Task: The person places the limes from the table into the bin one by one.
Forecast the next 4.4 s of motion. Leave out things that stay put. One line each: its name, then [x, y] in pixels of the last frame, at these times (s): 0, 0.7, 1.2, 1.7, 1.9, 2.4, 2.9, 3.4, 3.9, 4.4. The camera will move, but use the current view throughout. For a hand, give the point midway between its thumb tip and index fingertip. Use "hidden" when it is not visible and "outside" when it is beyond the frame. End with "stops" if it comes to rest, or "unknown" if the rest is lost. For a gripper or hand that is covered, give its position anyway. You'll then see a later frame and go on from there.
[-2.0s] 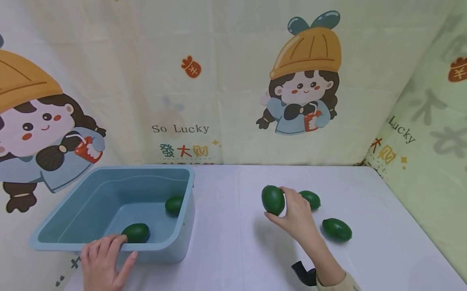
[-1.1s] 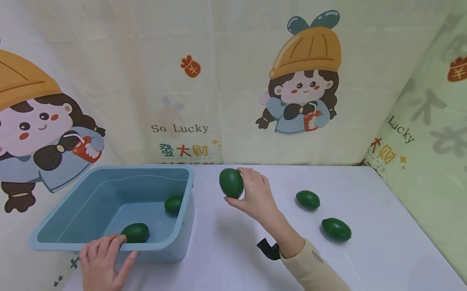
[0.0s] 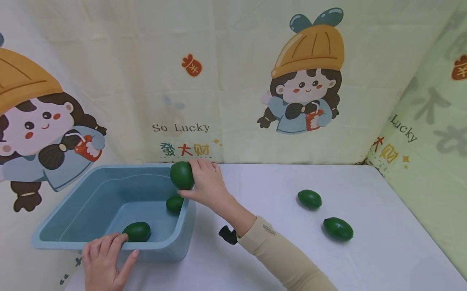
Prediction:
green lime: [182, 175] [170, 182] [168, 186] [164, 190] [160, 192] [169, 237] stops
right hand: [181, 179] [169, 185] [168, 189] [163, 193] [160, 195] [156, 193] [159, 191] [167, 186] [189, 181] [212, 183]

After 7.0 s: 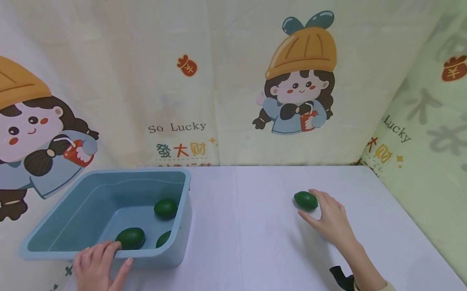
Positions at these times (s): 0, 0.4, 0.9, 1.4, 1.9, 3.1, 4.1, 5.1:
green lime: [334, 228] [334, 228] [334, 228] [334, 228] [334, 228] [332, 224] [326, 217] [308, 199]
right hand: [308, 205] [322, 212] [335, 222] [342, 234] [339, 235] [339, 232] [334, 225] [315, 207]

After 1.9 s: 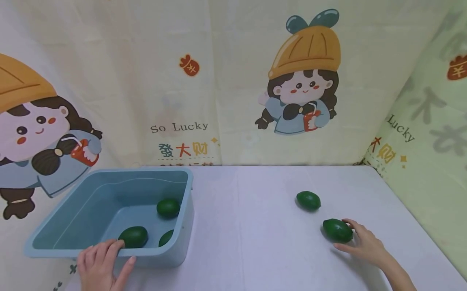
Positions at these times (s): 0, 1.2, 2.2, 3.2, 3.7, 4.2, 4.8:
green lime: [337, 230] [336, 226] [330, 219] [313, 201] [303, 194] [288, 185] [269, 182]
right hand: [342, 235] [342, 233] [337, 225] [318, 208] [310, 201] [293, 193] [274, 189]

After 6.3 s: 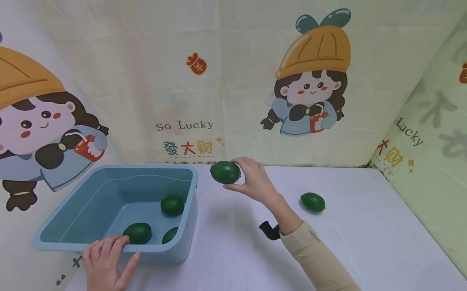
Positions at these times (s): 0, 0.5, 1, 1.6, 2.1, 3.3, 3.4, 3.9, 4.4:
green lime: [225, 172] [206, 174] [181, 179] [162, 187] [158, 193] [156, 228] stops
right hand: [226, 176] [206, 178] [182, 182] [162, 191] [157, 196] [158, 195] [160, 194] [174, 188] [196, 183]

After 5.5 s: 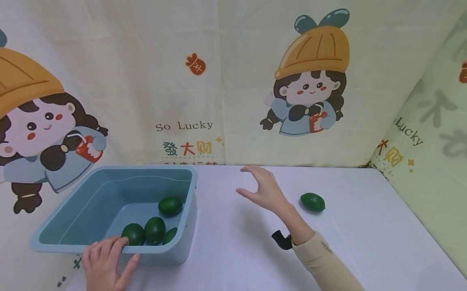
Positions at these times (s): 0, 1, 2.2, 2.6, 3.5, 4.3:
right hand: [238, 181] [272, 187] [303, 194] [310, 196] [317, 202] [316, 206]

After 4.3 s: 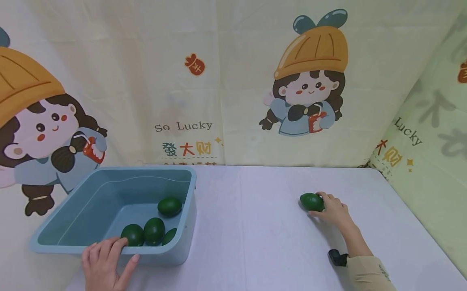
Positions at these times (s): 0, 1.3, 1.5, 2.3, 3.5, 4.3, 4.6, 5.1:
green lime: [312, 202] [311, 199] [310, 197] [307, 191] [292, 185] [269, 181] [259, 178] [246, 176]
right hand: [315, 206] [315, 203] [314, 200] [311, 194] [295, 189] [272, 184] [261, 182] [248, 179]

